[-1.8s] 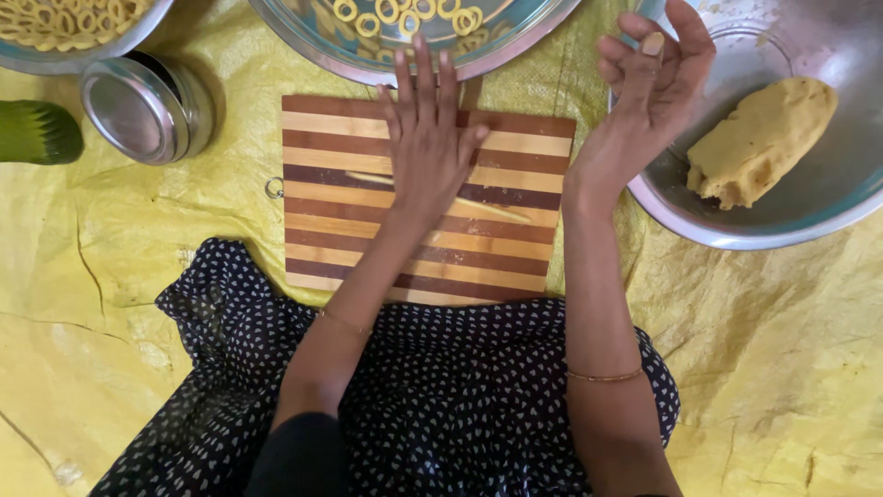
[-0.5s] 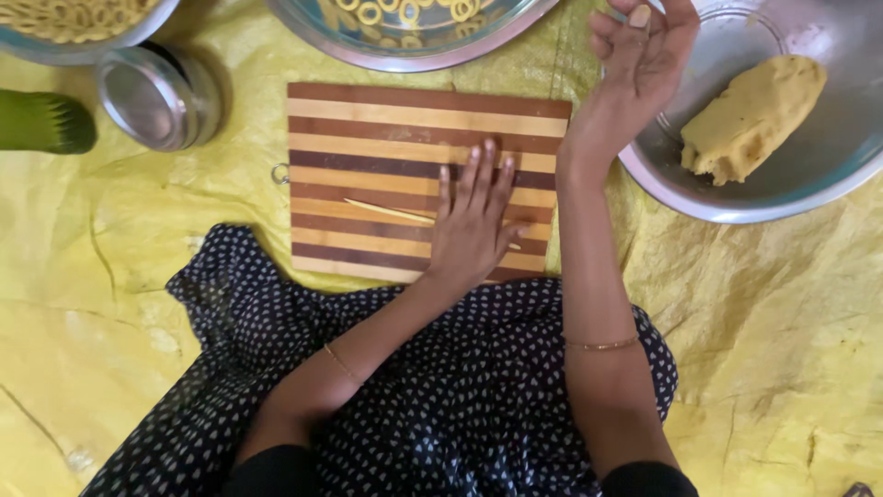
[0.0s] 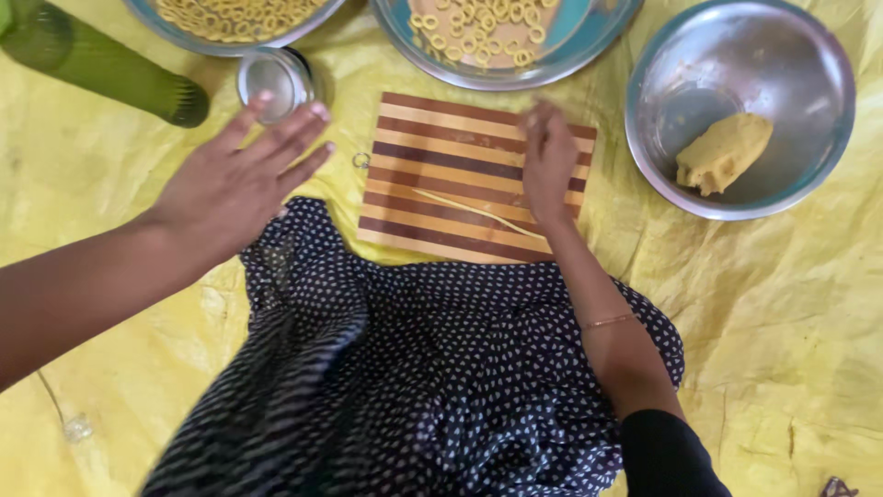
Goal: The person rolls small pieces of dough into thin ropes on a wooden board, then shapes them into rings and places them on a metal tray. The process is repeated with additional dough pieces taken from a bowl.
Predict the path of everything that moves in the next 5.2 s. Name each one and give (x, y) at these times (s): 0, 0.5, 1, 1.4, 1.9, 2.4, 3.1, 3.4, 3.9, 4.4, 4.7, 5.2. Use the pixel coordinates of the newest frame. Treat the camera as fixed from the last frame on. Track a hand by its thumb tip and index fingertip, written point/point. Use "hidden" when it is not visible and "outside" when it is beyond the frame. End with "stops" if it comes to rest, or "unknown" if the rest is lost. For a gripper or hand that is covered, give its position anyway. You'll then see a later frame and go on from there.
thin dough rope: (480, 213) (434, 201) (450, 195) (442, 192) (430, 207) (412, 214) (383, 240) (382, 240) (376, 259) (347, 295) (329, 314) (272, 363)
left hand: (284, 206)/(333, 144) (421, 154)/(425, 138) (436, 165)/(444, 155) (436, 193)/(447, 194) (435, 189)/(443, 188) (432, 188)/(436, 182) (425, 197)/(428, 195) (421, 181)/(431, 180) (429, 185)/(435, 178) (423, 178)/(435, 183) (423, 179)/(433, 177) (430, 184)/(435, 180)
right hand: (533, 119)/(533, 111) (458, 203)/(458, 191) (458, 191)/(457, 175) (465, 185)/(456, 174) (459, 195)/(452, 183) (445, 200)/(448, 171) (446, 195)/(444, 173) (452, 175)/(436, 163) stops

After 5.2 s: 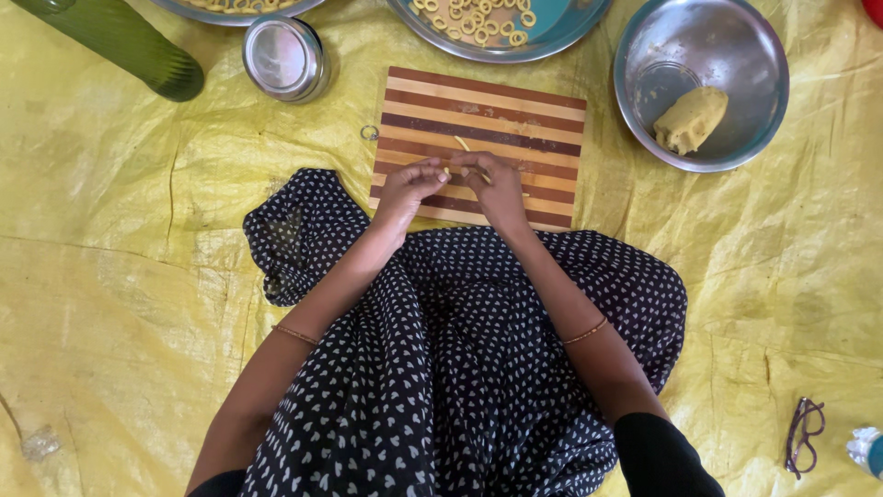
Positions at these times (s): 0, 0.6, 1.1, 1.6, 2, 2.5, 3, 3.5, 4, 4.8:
thin dough rope: (484, 175) (484, 175) (484, 175) (484, 175) (477, 165) (448, 152) (445, 162) (440, 153) (432, 150) (429, 162)
left hand: (441, 178)/(445, 176) (439, 180)/(445, 172) (439, 191)/(437, 187) (413, 170)/(411, 143) (412, 164)/(408, 142) (419, 164)/(419, 145) (435, 184)/(440, 179) (435, 189)/(436, 184) (425, 167)/(429, 166) (423, 173)/(425, 166)
right hand: (467, 173)/(456, 161) (464, 178)/(455, 165) (447, 210)/(430, 197) (519, 105)/(502, 90) (484, 185)/(495, 178) (466, 171)/(468, 166) (465, 168)/(454, 167) (458, 175)/(452, 161) (451, 185)/(452, 169) (444, 188)/(441, 181)

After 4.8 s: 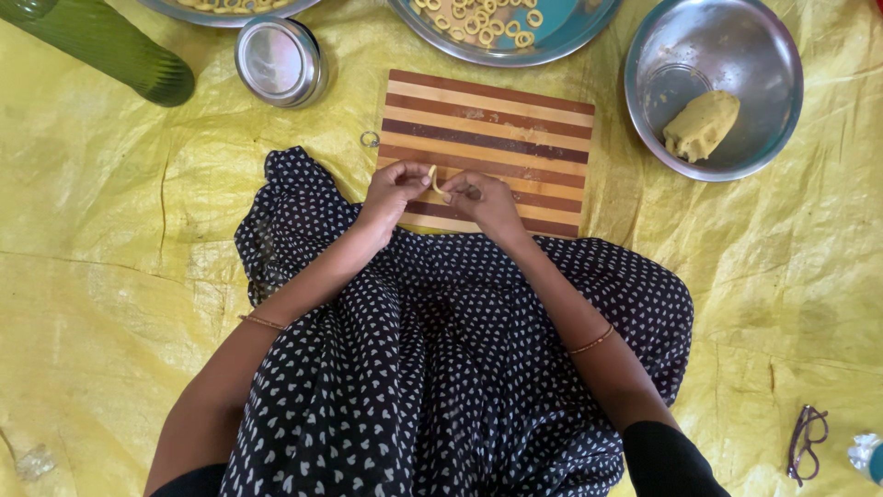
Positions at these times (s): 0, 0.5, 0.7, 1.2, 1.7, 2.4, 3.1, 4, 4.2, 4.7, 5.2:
thin dough rope: (436, 184) (437, 183) (439, 184) (438, 185) (443, 186) (481, 169) (464, 179) stops
small dough ring: hidden hidden hidden hidden hidden (440, 189) (439, 188) (443, 187) (445, 194) (451, 208) hidden
left hand: (427, 181)/(429, 175) (430, 185)/(433, 178) (432, 183)/(434, 178) (434, 191)/(438, 178) (436, 194)/(439, 182) (432, 195)/(437, 191) (435, 189)/(438, 186) (442, 182)/(444, 182) (437, 196)/(435, 193) (440, 210)/(433, 202) (415, 173)/(412, 164)
right hand: (448, 198)/(445, 190) (447, 194)/(442, 190) (449, 193)/(444, 190) (449, 194)/(444, 192) (450, 193)/(444, 190) (485, 175)/(479, 168) (463, 189)/(468, 175) (457, 200)/(455, 183) (444, 221)/(436, 198) (442, 223)/(434, 198) (451, 266)/(443, 266)

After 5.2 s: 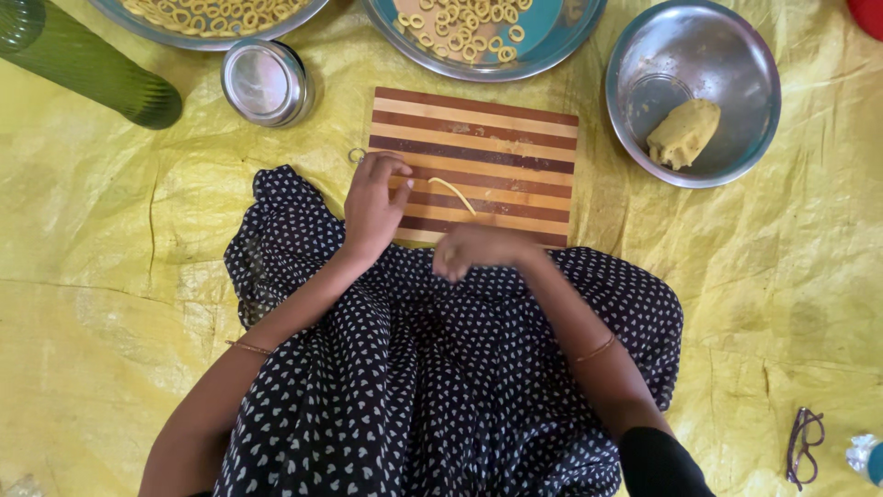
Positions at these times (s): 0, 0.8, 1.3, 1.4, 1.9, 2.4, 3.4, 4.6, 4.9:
thin dough rope: (459, 196) (457, 199) (480, 193) (480, 193) (485, 194) (490, 194) (456, 207) (485, 229) (494, 229)
left hand: (406, 182)/(402, 173) (396, 181)/(394, 169) (402, 253)/(401, 229) (403, 265)/(401, 224) (520, 203)/(507, 154) (517, 142)/(488, 100) (529, 169)/(506, 126) (536, 223)/(507, 179) (505, 191)/(473, 153)
right hand: (446, 272)/(438, 273) (468, 208)/(471, 205) (525, 160)/(528, 158) (537, 137)/(539, 134) (555, 109)/(552, 102) (557, 103)/(553, 96) (564, 93)/(559, 88) (560, 98)/(555, 94) (558, 98)/(553, 94)

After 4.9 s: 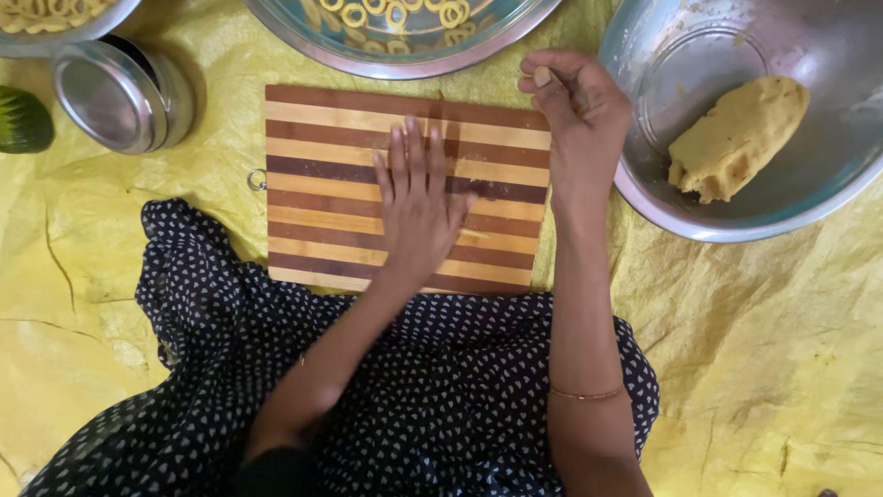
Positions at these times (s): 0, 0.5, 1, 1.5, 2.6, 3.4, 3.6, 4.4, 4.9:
thin dough rope: (464, 232) (462, 247) (452, 252) (441, 257) hidden (454, 258) (461, 241) (457, 205) (445, 186)
left hand: (475, 190)/(431, 131) (475, 218)/(436, 156) (533, 134)/(499, 61) (500, 266)/(471, 204) (517, 240)/(495, 176) (462, 240)/(425, 181) (475, 198)/(438, 135) (114, 298)/(184, 231) (324, 197)/(324, 169)
right hand: (540, 72)/(534, 60) (538, 74)/(533, 62) (539, 76)/(533, 62) (539, 77)/(533, 65) (534, 74)/(528, 63) (533, 77)/(527, 65) (531, 78)/(525, 63) (485, 142)/(475, 125) (474, 187)/(466, 183)

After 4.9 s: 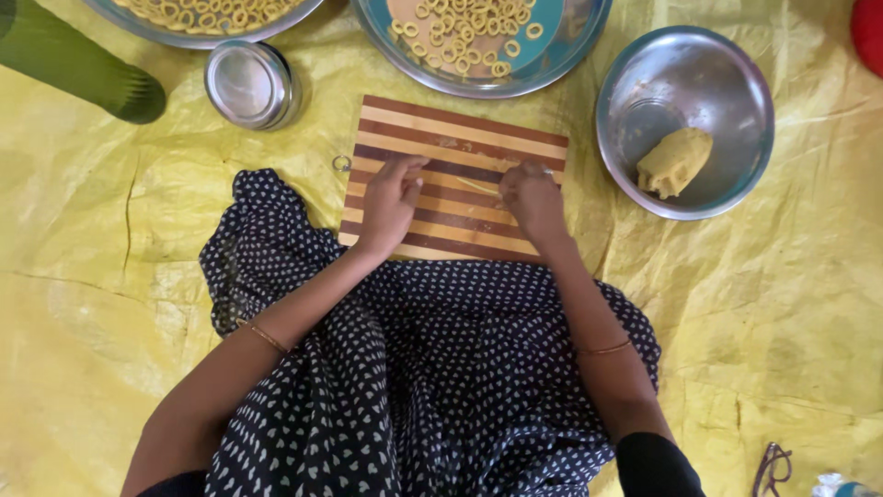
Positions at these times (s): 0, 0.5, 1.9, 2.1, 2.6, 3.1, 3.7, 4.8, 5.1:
thin dough rope: (490, 191) (468, 207) (439, 225) (441, 226) (444, 227) (451, 220) (442, 230) (487, 223) (490, 223)
left hand: (418, 180)/(423, 160) (447, 207)/(456, 209) (434, 222)/(441, 219) (433, 223)/(442, 218) (434, 232)/(442, 222) (428, 223)/(431, 212) (436, 233)/(435, 228) (428, 218)/(434, 218) (429, 222)/(434, 222)
right hand: (508, 193)/(504, 189) (476, 209)/(467, 203) (442, 236)/(447, 216) (448, 233)/(451, 215) (449, 229)/(453, 214) (459, 219)/(456, 210) (448, 229)/(449, 212) (472, 222)/(464, 211) (471, 220)/(466, 213)

